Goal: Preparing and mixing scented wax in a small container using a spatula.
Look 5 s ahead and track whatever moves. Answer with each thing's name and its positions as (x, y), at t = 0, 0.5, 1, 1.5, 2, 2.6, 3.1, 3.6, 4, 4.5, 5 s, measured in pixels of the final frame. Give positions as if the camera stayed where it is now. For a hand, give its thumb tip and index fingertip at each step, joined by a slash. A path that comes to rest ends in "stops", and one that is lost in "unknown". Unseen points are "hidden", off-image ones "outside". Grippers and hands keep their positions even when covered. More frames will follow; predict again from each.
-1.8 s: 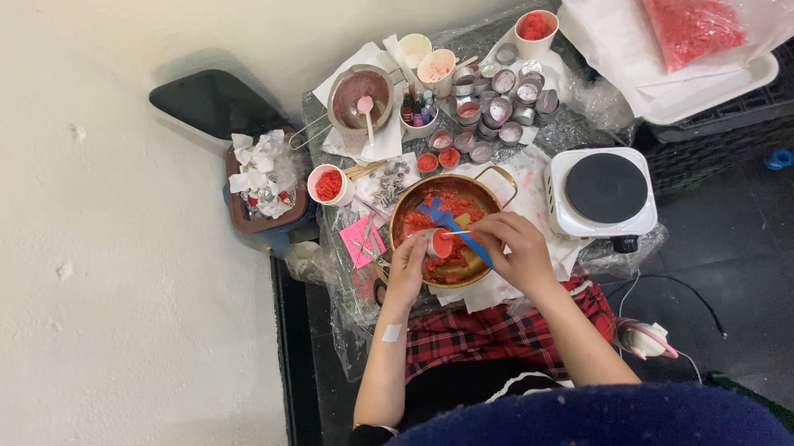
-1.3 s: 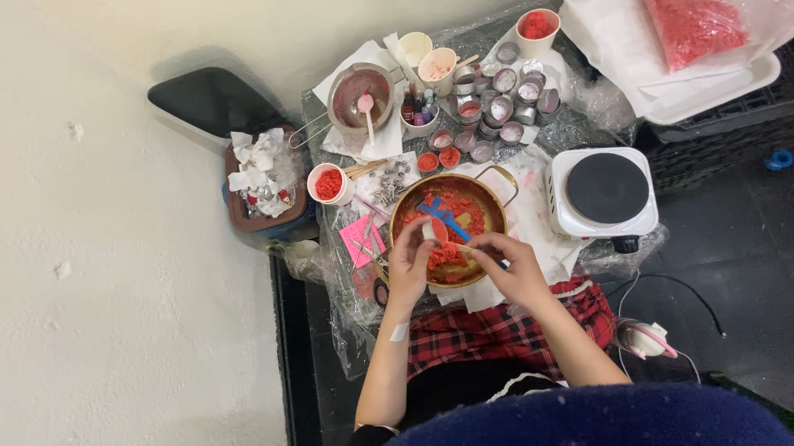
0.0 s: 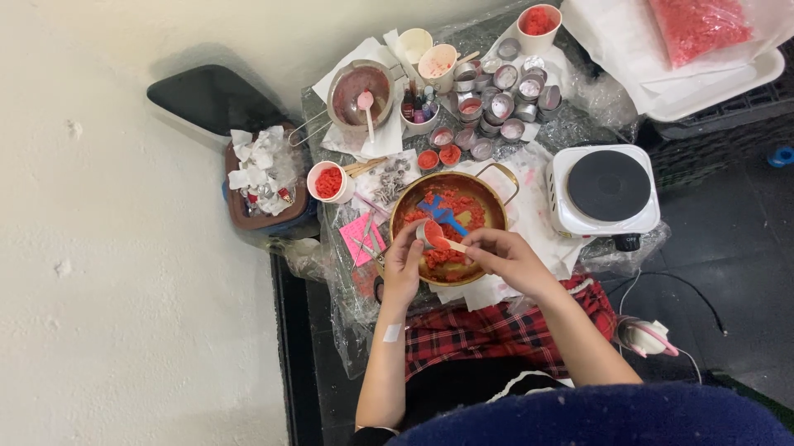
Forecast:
wooden craft stick: (462, 248) (462, 236) (460, 227) (468, 224) (456, 234) (471, 250) (460, 250) (471, 231) (465, 237) (466, 248) (477, 233)
left hand: (420, 239)/(424, 221) (400, 240)/(413, 225) (408, 239)/(424, 231) (417, 238)/(424, 230) (415, 239)/(428, 230) (430, 246)/(425, 225) (428, 249)/(423, 226) (431, 260)/(416, 231) stops
right hand: (472, 252)/(464, 247) (480, 242)/(475, 231) (478, 233)/(475, 224) (485, 234)/(481, 221) (477, 236)/(470, 228) (478, 256)/(470, 251) (466, 254)/(461, 247) (483, 241)/(480, 231) (479, 244)/(477, 233) (479, 250)/(473, 242) (486, 242)/(482, 234)

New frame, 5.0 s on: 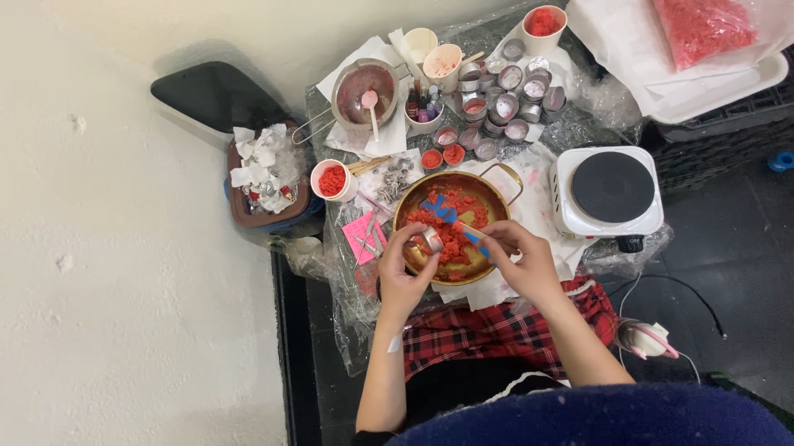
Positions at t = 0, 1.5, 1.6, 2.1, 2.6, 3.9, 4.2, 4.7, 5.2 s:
small metal tin of red wax: (432, 239) (438, 237) (431, 234) (419, 237) (418, 238) (438, 166) (435, 164) stops
small metal tealight tin: (445, 136) (445, 136) (445, 136) (445, 136) (445, 136) (445, 136) (458, 136) (429, 172) (412, 230)
wooden craft stick: (478, 233) (481, 223) (489, 220) (468, 227) (474, 272) (492, 227) (489, 218) (486, 216) (405, 215)
left hand: (436, 255)/(420, 225) (439, 252)/(427, 220) (435, 251)/(419, 218) (425, 253)/(406, 230) (431, 249)/(403, 224) (447, 174)/(428, 142) (461, 160)/(445, 139) (434, 206)/(425, 183) (416, 240)/(412, 222)
right hand: (487, 242)/(483, 233) (480, 228)/(483, 219) (486, 225)/(489, 216) (480, 239)/(481, 230) (499, 280)/(479, 268) (510, 240)/(505, 221) (508, 234)/(503, 212) (504, 239)/(501, 214) (480, 264)/(491, 236)

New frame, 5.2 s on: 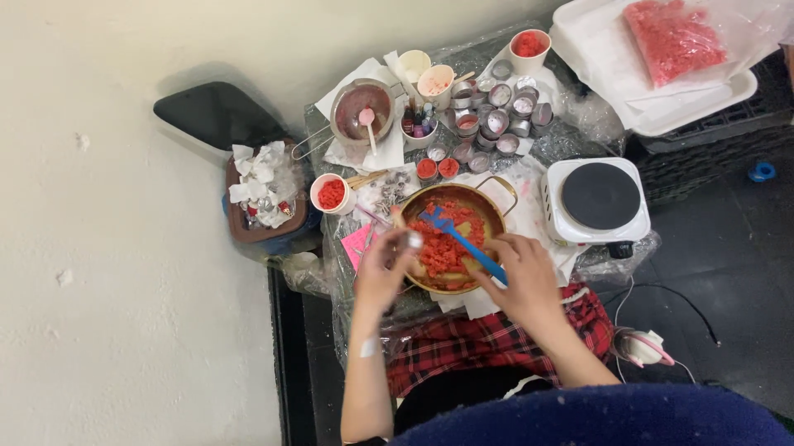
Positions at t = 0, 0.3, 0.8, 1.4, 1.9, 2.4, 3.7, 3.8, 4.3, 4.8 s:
small metal tealight tin: (411, 242) (362, 246) (386, 253) (375, 261) (430, 248) (439, 252) (427, 242) (427, 241) (420, 250) (456, 248)
wooden craft stick: (401, 225) (365, 234) (366, 242) stops
blue silicone spatula: (469, 247) (471, 245) (491, 242) (489, 244) (520, 254) (525, 256) (509, 252) (516, 248) (495, 237) (494, 235)
left hand: (412, 251)/(408, 232) (374, 242)/(364, 230) (403, 255)/(388, 234) (391, 256)/(374, 239) (445, 254)/(420, 235) (447, 259)/(429, 237) (428, 252)/(421, 229) (428, 252)/(420, 229) (424, 260)/(411, 236) (451, 252)/(451, 237)
right hand: (477, 272)/(487, 245) (494, 265)/(492, 248) (531, 238)/(520, 234) (536, 243)/(522, 238) (573, 265)/(558, 255) (578, 264)/(562, 257) (609, 259)/(588, 271) (616, 256)/(593, 267) (542, 245)/(529, 244) (583, 243)/(550, 245)

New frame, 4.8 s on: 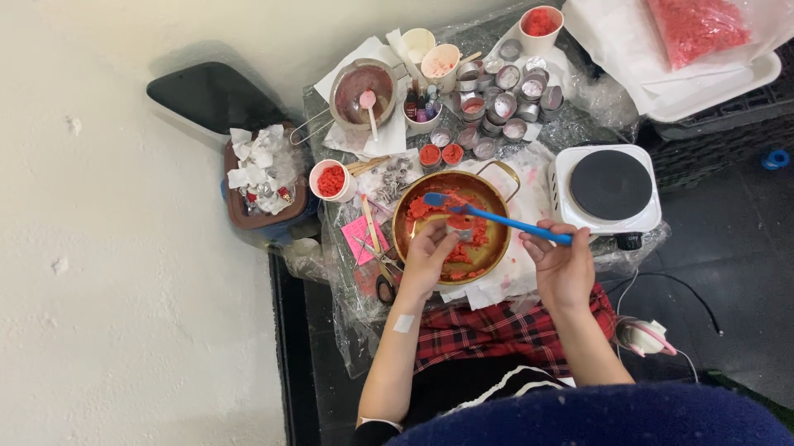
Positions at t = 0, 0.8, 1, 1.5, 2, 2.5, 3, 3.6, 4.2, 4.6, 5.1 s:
small metal tealight tin: (459, 228) (448, 225) (446, 223) (442, 225) (434, 230) (356, 240) (355, 240) (431, 226) (439, 229) (433, 230) (429, 226)
wooden craft stick: (370, 223) (370, 223) (370, 223) (370, 223) (370, 223) (370, 223) (359, 207) (453, 224) (452, 235) (462, 227) (462, 236)
blue silicone spatula: (499, 219) (507, 228) (506, 229) (515, 229) (490, 235) (482, 238) stops
left hand: (455, 236)/(456, 222) (440, 231)/(445, 217) (443, 231)/(444, 220) (438, 232)/(442, 223) (435, 248)/(422, 218) (373, 249)/(349, 231) (369, 252)/(343, 236) (437, 242)/(417, 217) (441, 246)/(430, 216) (428, 240)/(427, 213) (425, 236)/(425, 214)
right hand: (590, 230)/(555, 231) (597, 236)/(572, 245) (596, 241)/(569, 251) (608, 237)/(581, 252) (525, 246)/(511, 245) (394, 235)/(395, 230) (366, 220)/(376, 213) (469, 235)/(464, 232) (468, 244)/(460, 238) (483, 237)/(478, 227) (481, 245)/(477, 234)

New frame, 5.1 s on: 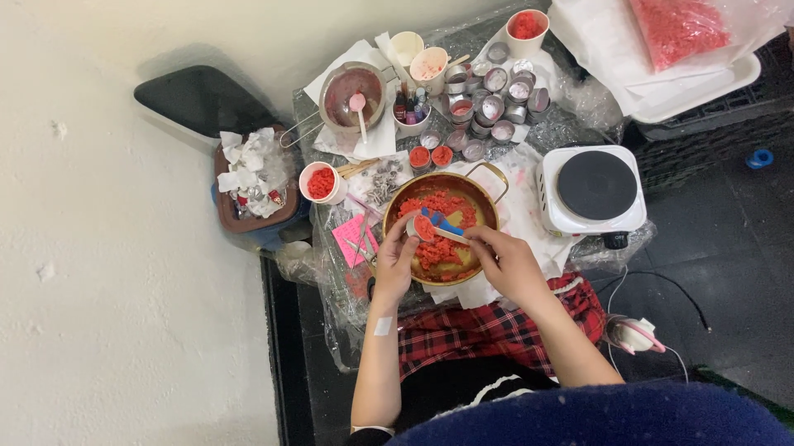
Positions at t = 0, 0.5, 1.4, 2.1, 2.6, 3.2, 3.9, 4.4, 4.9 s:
small metal tealight tin: (421, 227) (425, 227) (428, 236) (419, 232) (424, 233) (413, 234) (409, 244) (414, 243) (417, 235)
wooden craft stick: (453, 235) (455, 237) (455, 245) (448, 233) (446, 246) (466, 228) (446, 239) (442, 240) (443, 256)
left hand: (416, 236)/(417, 214) (425, 239)/(422, 214) (428, 243)/(424, 225) (418, 245)/(406, 219) (427, 249)/(414, 221) (411, 245)/(403, 220) (385, 239)/(407, 232) (399, 236)/(412, 232) (410, 236)/(413, 223)
right hand: (473, 244)/(468, 234) (476, 247)/(470, 237) (471, 254)/(464, 251) (466, 245)/(464, 235) (457, 256)/(450, 250) (477, 244)/(478, 234) (471, 246)/(465, 235) (466, 248)/(458, 240) (457, 264)/(450, 259)

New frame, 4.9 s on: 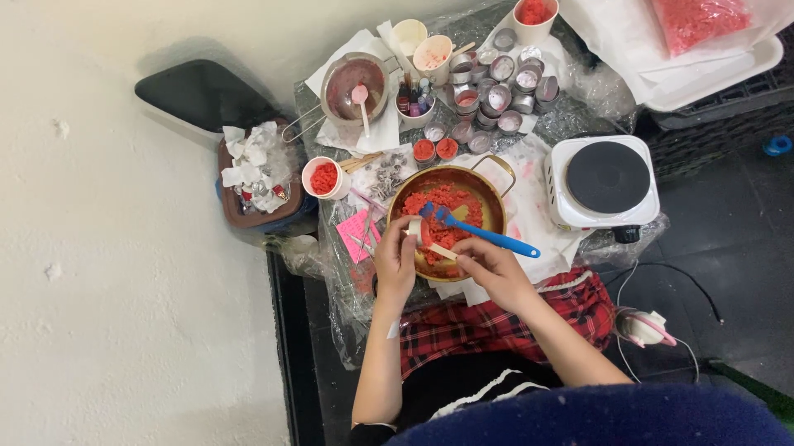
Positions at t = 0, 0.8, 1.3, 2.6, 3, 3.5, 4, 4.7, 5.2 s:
wooden craft stick: (445, 253) (454, 234) (447, 242) (454, 250) (441, 240) (449, 240) (450, 251) (460, 235) (454, 244)
left hand: (412, 232)/(415, 220) (393, 234)/(413, 222) (404, 238)/(426, 229) (411, 238)/(417, 224) (409, 238)/(423, 225) (408, 241)/(419, 224) (419, 241)/(411, 220) (426, 250)/(396, 223) (433, 252)/(409, 222)
right hand: (460, 260)/(453, 255) (476, 249)/(474, 235) (467, 254)/(460, 241) (469, 260)/(459, 256) (466, 256)/(458, 240) (472, 253)/(465, 239) (468, 263)/(457, 254) (478, 249)/(474, 238) (474, 252)/(468, 242)

